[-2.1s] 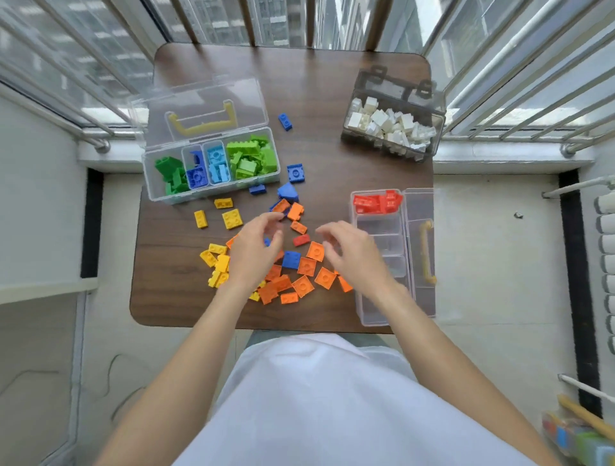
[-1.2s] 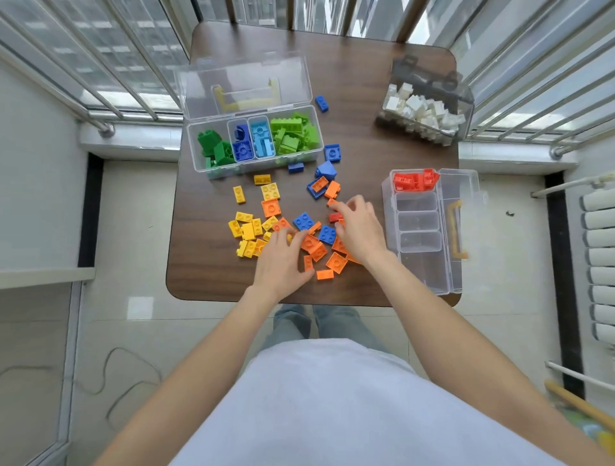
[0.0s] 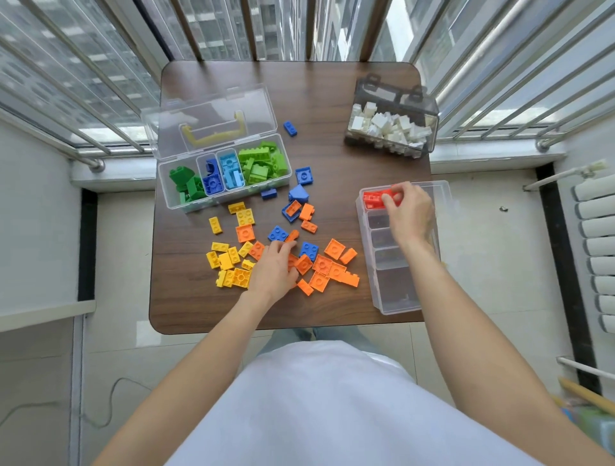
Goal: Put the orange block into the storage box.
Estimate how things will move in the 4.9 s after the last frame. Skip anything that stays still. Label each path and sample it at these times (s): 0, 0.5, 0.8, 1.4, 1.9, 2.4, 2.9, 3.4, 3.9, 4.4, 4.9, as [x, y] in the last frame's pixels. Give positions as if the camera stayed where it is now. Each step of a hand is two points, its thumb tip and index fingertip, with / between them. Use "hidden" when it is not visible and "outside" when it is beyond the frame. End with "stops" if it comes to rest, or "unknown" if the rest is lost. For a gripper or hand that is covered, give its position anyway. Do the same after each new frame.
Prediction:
large bunch of orange blocks: [321, 272] [321, 272] [308, 270] [312, 267] [311, 264] [311, 266] [381, 274] [400, 288] [395, 288] stops
pair of small orange blocks: hidden hidden hidden hidden hidden hidden [291, 296] [291, 296] [291, 296] [306, 279] [354, 281]
bunch of three orange blocks: hidden hidden hidden hidden hidden [336, 240] [336, 240] [336, 240] [336, 240] [324, 259] [395, 277]
left hand: [296, 263]/[293, 234] [293, 293]/[282, 246] [282, 285]/[282, 243] [299, 287]/[297, 252] [308, 278]/[307, 248] [311, 278]/[305, 250] [373, 287]/[379, 260] [390, 293]/[404, 271] [283, 312]/[277, 286] [309, 285]/[308, 269] [361, 284]/[363, 271]
right hand: [386, 193]/[394, 190] [329, 286]/[327, 243] [345, 277]/[339, 235] [312, 283]/[330, 252] [315, 280]/[322, 250] [313, 273]/[311, 252] [380, 283]/[382, 262] [406, 299]/[402, 269] [340, 279]/[330, 255] [325, 266]/[320, 248] [382, 283]/[388, 264]

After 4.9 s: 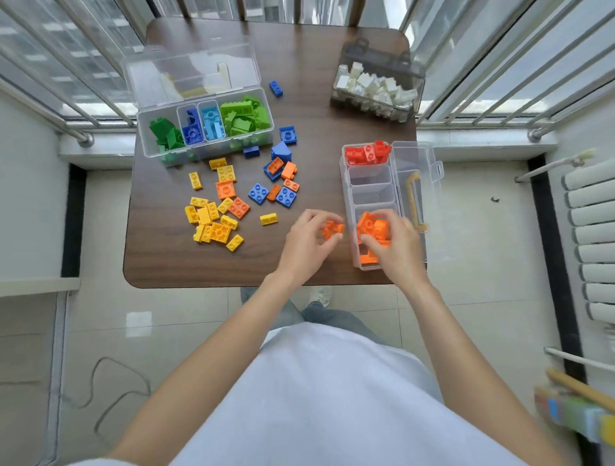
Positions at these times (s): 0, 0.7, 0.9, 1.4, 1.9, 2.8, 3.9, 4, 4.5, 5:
bunch of three orange blocks: [374, 228] [381, 238] hidden hidden hidden hidden hidden hidden hidden hidden
pair of square orange blocks: [233, 199] [233, 199] [233, 199] [236, 193] [243, 191] [244, 198] [246, 198] [253, 196] [365, 235] [377, 242]
bunch of small orange blocks: [284, 177] [284, 177] [284, 177] [284, 176] [284, 178] [274, 172] [294, 174] [326, 188] [390, 240] [391, 242]
left hand: [340, 234]/[342, 221] [339, 232]/[343, 218] [272, 220]/[272, 206] [250, 212]/[240, 186] [248, 204]/[248, 183] [246, 214]/[245, 198] [257, 207]/[248, 190] [268, 204]/[256, 187] [373, 254]/[373, 232] [369, 248]/[379, 236]
right hand: [362, 234]/[367, 215] [384, 237]/[381, 219] [330, 211]/[320, 197] [285, 185]/[288, 164] [292, 187]/[284, 165] [284, 170]/[272, 161] [281, 178]/[283, 169] [315, 189]/[317, 178] [378, 239]/[379, 232] [389, 253]/[392, 234]

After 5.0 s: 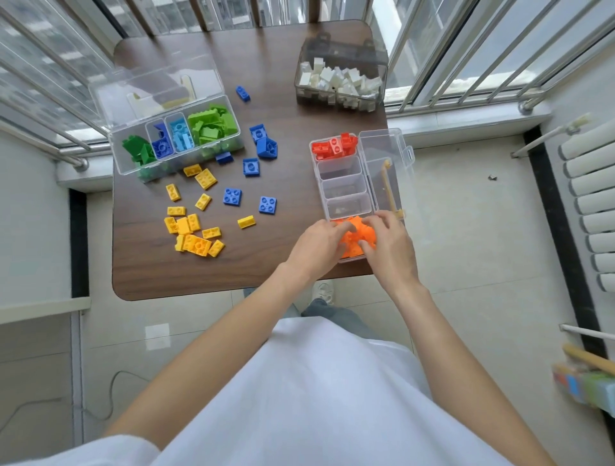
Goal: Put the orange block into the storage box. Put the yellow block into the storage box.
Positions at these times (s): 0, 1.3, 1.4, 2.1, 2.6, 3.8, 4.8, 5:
large bunch of yellow blocks: [193, 235] [193, 235] [193, 235] [193, 235] [223, 242] [225, 236] [239, 227] [236, 229]
left hand: [342, 241]/[351, 228] [342, 253]/[337, 237] [343, 250]/[338, 229] [252, 238]/[245, 217] [222, 252]/[164, 220] [206, 251]/[189, 231] [208, 238]/[200, 221] [205, 240]/[197, 221]
right hand: [363, 243]/[365, 224] [359, 233]/[358, 228] [356, 237]/[354, 224] [299, 227]/[288, 221] [223, 238]/[212, 216] [212, 230]/[202, 209] [218, 228]/[213, 205] [216, 227]/[206, 206]

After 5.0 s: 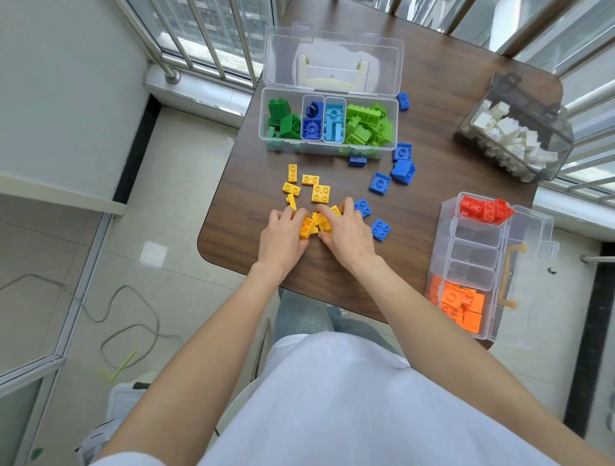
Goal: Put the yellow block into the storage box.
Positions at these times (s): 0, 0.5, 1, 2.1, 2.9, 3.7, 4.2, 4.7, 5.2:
large bunch of yellow blocks: [315, 224] [320, 221] [323, 222] [471, 273] [474, 276] [466, 274] [468, 274] [468, 274] [473, 277]
left hand: [304, 236]/[304, 213] [307, 231]/[310, 211] [309, 234]/[308, 213] [459, 272]/[471, 249] [466, 286]/[473, 263] [461, 281]/[457, 264] [459, 280]/[461, 261] [461, 280]/[462, 259] [393, 233]/[400, 220]
right hand: [321, 229]/[320, 203] [325, 227]/[328, 203] [328, 227]/[331, 204] [487, 265]/[489, 269] [483, 282]/[487, 260] [477, 282]/[480, 277] [487, 283]/[487, 278] [487, 274]/[489, 269] [436, 251]/[432, 239]

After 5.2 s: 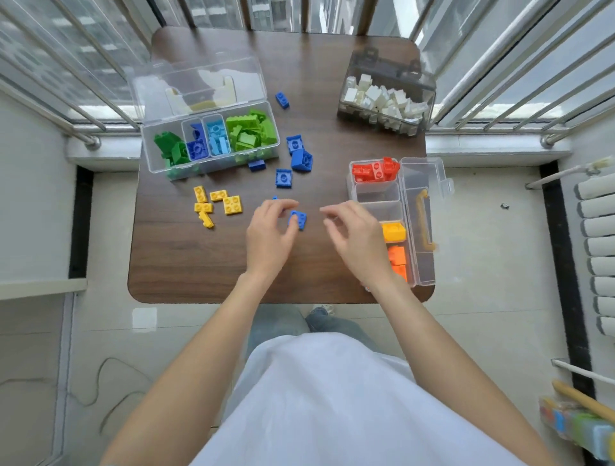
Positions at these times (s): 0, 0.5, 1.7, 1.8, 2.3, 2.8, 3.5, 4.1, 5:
small bunch of yellow blocks: [214, 205] [208, 201] [240, 208] [241, 205] [309, 198] [389, 211] [387, 226] [412, 218] [382, 211]
left hand: [293, 218]/[294, 204] [217, 225]/[200, 183] [248, 216]/[243, 206] [248, 215]/[244, 206] [308, 207]/[310, 192] [376, 227]/[379, 215] [375, 234]/[372, 220] [375, 227]/[371, 216] [367, 231]/[367, 216]
right hand: [330, 220]/[323, 210] [227, 213]/[216, 178] [244, 206]/[246, 198] [246, 202]/[246, 195] [319, 194]/[320, 183] [408, 205]/[410, 198] [389, 221]/[391, 209] [409, 214]/[410, 204] [397, 216]/[398, 209]

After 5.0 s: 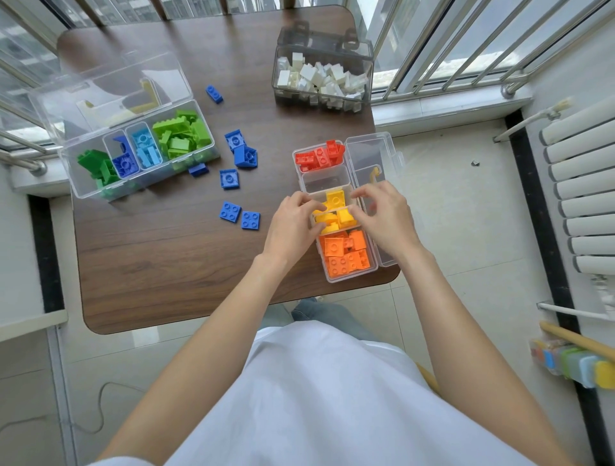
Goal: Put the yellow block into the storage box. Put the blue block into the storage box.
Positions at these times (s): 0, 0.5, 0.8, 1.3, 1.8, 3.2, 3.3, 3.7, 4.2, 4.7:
square blue block: [230, 211] [230, 211] [230, 211] [230, 211] [230, 211] [211, 222] [208, 220] [211, 220] [240, 218] [222, 210]
narrow dark blue block: [198, 170] [198, 170] [198, 170] [198, 170] [198, 170] [199, 216] [196, 215] [196, 215] [195, 214] hidden
square blue block: [229, 179] [229, 179] [229, 179] [229, 179] [229, 179] [229, 179] [229, 179] [240, 195] hidden hidden
bunch of blue blocks: [241, 150] [241, 150] [241, 150] [241, 150] [240, 151] [259, 189] [260, 187] [265, 175] [268, 180] [257, 158]
left hand: [324, 222]/[322, 206] [326, 220]/[322, 203] [325, 217]/[316, 195] [299, 209]/[301, 201] [254, 220]/[215, 164] [214, 233]/[207, 205] [212, 233]/[203, 202] [217, 231]/[207, 211] [238, 226]/[241, 207] [226, 217]/[227, 198]
right hand: [350, 203]/[351, 195] [346, 192]/[345, 193] [333, 196]/[334, 193] [330, 193]/[333, 196] [251, 177]/[243, 142] [260, 196]/[251, 179] [260, 194]/[253, 173] [256, 214]/[245, 207] [279, 186]/[272, 174] [254, 161]/[248, 151]

